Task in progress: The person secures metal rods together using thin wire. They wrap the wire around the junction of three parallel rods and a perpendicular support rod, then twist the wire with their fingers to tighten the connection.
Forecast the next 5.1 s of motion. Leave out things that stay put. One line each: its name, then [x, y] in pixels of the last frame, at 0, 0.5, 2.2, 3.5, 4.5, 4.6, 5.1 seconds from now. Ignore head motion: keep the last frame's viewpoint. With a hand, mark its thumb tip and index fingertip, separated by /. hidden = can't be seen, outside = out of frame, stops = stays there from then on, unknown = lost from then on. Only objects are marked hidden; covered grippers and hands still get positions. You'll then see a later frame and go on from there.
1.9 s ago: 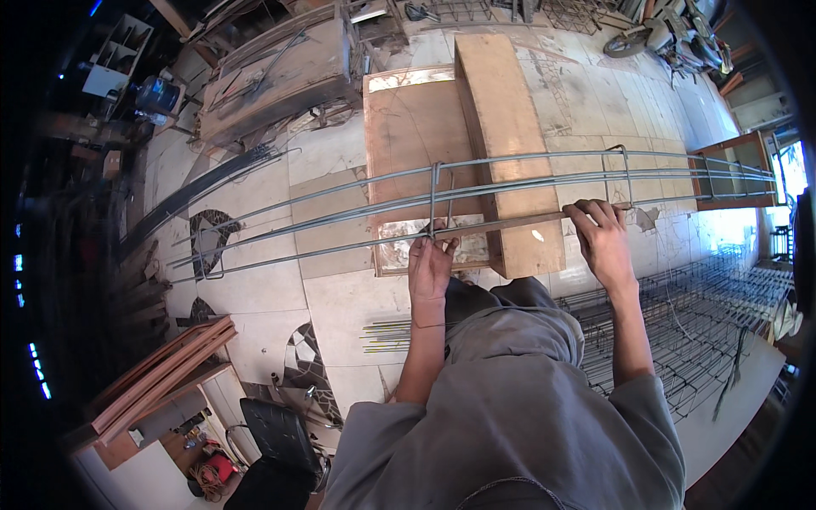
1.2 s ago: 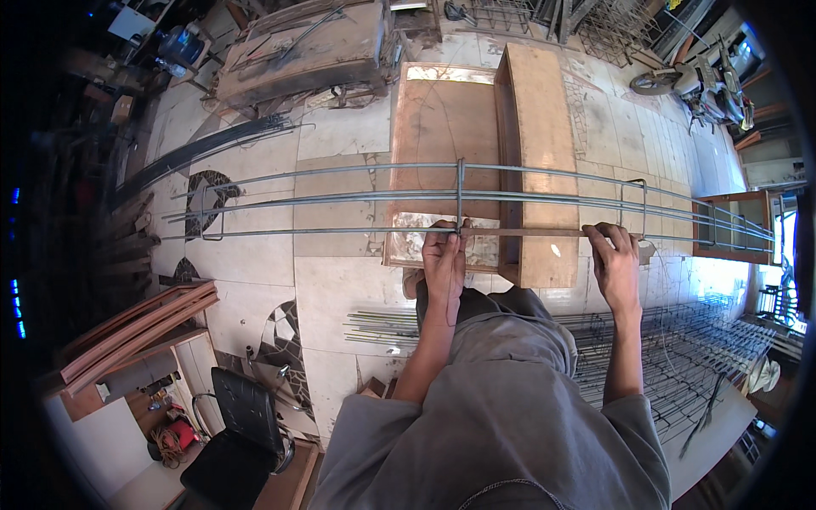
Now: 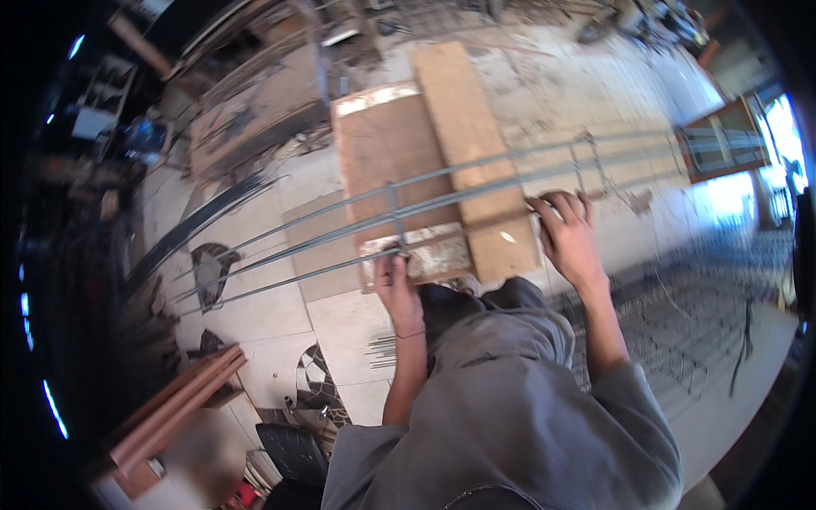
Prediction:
left hand: [396, 259]/[392, 246] [413, 254]/[409, 249] [420, 256]/[433, 264] [421, 259]/[431, 245] [392, 253]/[399, 242] [396, 253]/[403, 239] [401, 251]/[405, 243]
right hand: [545, 224]/[535, 200] [503, 233]/[492, 214] [471, 272]/[470, 250] [486, 257]/[460, 232] [472, 249]/[447, 229] stops

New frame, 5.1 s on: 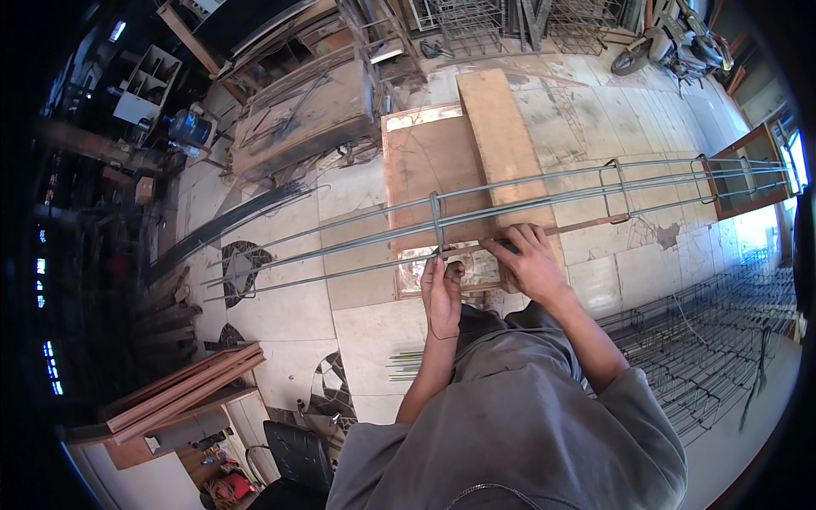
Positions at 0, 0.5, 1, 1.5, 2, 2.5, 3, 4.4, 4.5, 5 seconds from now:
thin wooden measuring stick: [538, 233] [539, 235] [546, 205] [534, 202] stops
thin tie wire: [427, 166] [427, 166] [427, 166] [427, 166] [450, 151] [465, 141] [284, 105] [256, 287] [258, 287] [262, 290]
left hand: [436, 260]/[441, 254] [418, 281]/[421, 269] [414, 302]/[421, 296] [384, 294]/[385, 288] [378, 324]/[377, 313] [370, 410]/[372, 408] [217, 298]/[221, 295] [193, 257]/[205, 253] [198, 259]/[209, 255] [200, 265]/[212, 261]
right hand: [507, 262]/[484, 240] [498, 238]/[481, 208] [515, 175]/[513, 160] [497, 248]/[499, 229] [412, 182]/[421, 173] [446, 132]/[456, 128] [272, 114]/[265, 96] [255, 326]/[253, 318] [257, 330]/[257, 324] [263, 336]/[264, 330]

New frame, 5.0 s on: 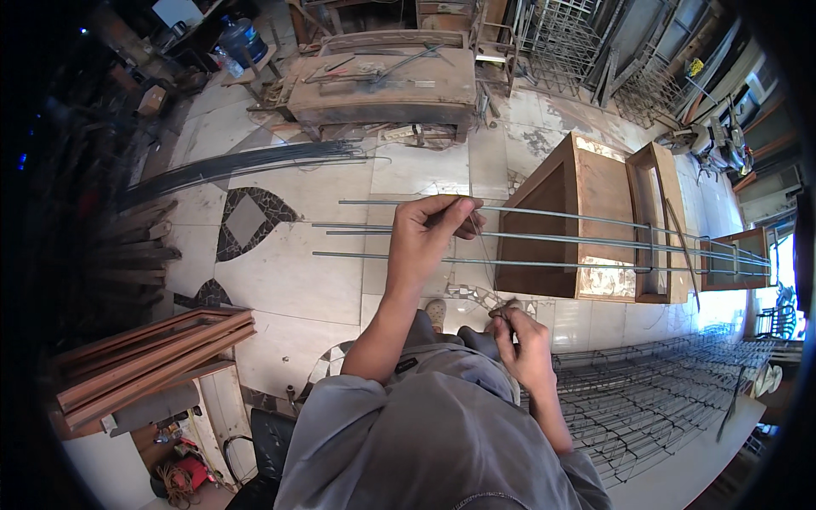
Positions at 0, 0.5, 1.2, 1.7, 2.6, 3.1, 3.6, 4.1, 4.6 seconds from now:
rectangular steel stirrup: [459, 229] [431, 232] stops
thin tie wire: [487, 261] [449, 282] [401, 302] [395, 295] [366, 295] [334, 335] [342, 332] stops
left hand: [466, 200]/[476, 200] [436, 217]/[444, 221] [303, 219]/[317, 217] [289, 201]/[300, 201] [216, 192]/[221, 194] [168, 224]/[175, 222] [181, 202]/[187, 205] [181, 204]/[189, 206] [187, 212]/[193, 217]
right hand: [496, 324]/[496, 315] [484, 331]/[486, 322] [478, 361]/[485, 353] [472, 361]/[482, 365] [500, 380]/[497, 376] [482, 411]/[482, 408] [477, 422]/[486, 417] [487, 423]/[485, 418] [494, 418]/[494, 416]

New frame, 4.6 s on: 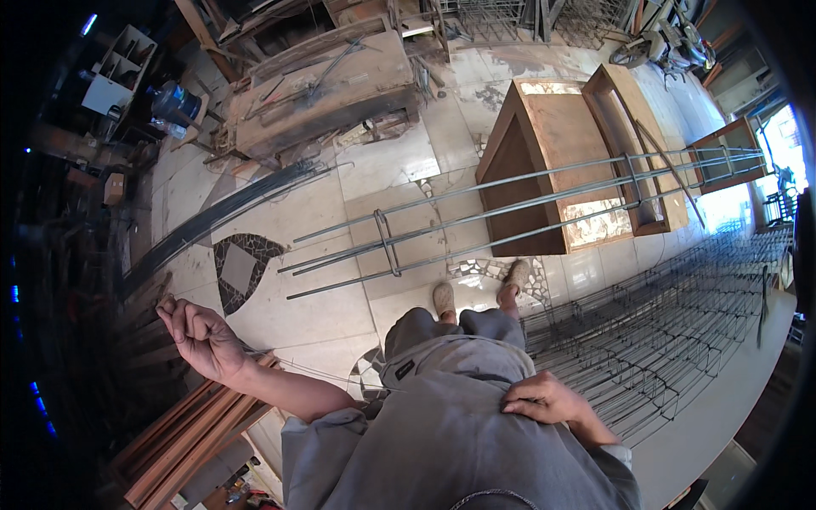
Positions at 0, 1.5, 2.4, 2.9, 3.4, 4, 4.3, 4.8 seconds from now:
thin wooden measuring stick: [672, 170] [672, 170] [672, 170] [672, 170] [672, 170] [658, 155] [654, 160] [619, 241]
rectangular steel stirrup: [388, 242] [388, 242] [388, 242] [388, 242] [388, 242] [457, 224] [474, 220] [491, 214]
thin tie wire: [325, 374] [464, 312] [427, 324] [382, 288] [384, 264] [434, 250] [462, 247] [474, 242]
left hand: [158, 315]/[163, 319] [446, 304]/[454, 296] [405, 322]/[401, 316] [374, 289]/[372, 271] [391, 265]/[383, 258] [442, 246]/[435, 245] [470, 239]/[462, 239] [484, 236]/[474, 233]
right hand: [504, 411]/[503, 408] [470, 324]/[473, 322] [450, 334]/[450, 327] [431, 327]/[436, 325] [678, 240]/[677, 264] [671, 187]/[677, 179] [669, 182]/[670, 172] [628, 270]/[617, 252]

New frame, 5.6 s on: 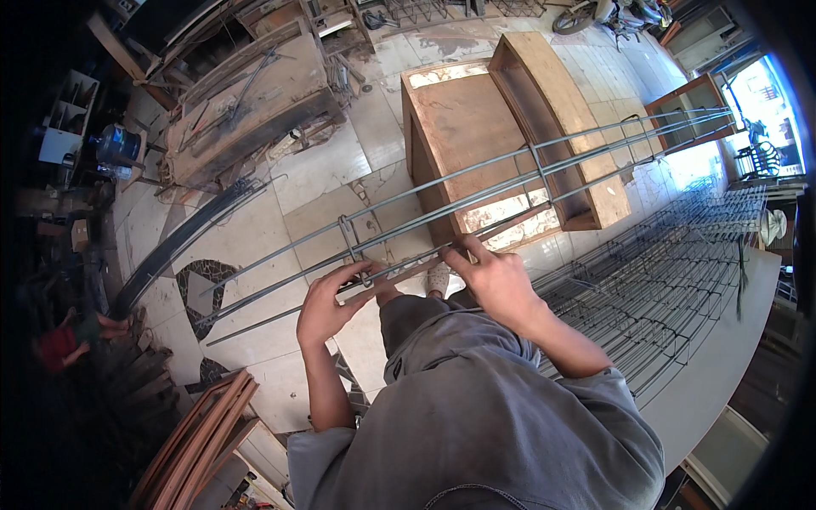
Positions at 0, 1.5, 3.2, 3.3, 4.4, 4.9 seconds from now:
rectangular steel stirrup: [354, 250] [345, 253] [336, 255] stops
left hand: [370, 294]/[366, 261] [359, 294]/[353, 265] [358, 292]/[354, 274] stops
right hand: [467, 281]/[446, 251] [473, 267]/[449, 243] [470, 263]/[450, 237] stops

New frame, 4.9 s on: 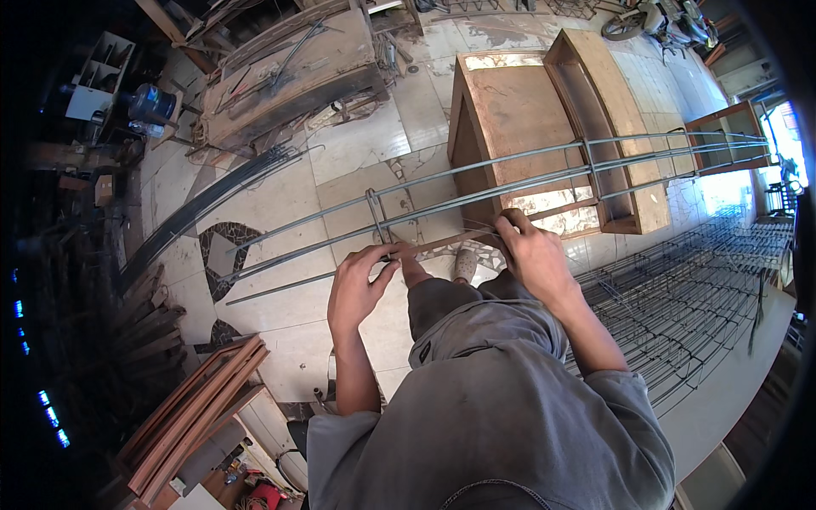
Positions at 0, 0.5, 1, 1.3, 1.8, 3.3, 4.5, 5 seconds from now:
right hand: [511, 246]/[498, 220] [513, 246]/[498, 220] [512, 246]/[498, 221] [507, 249]/[498, 221] [511, 246]/[498, 223] [507, 268]/[491, 224] [509, 247]/[496, 223] [508, 246]/[495, 223]

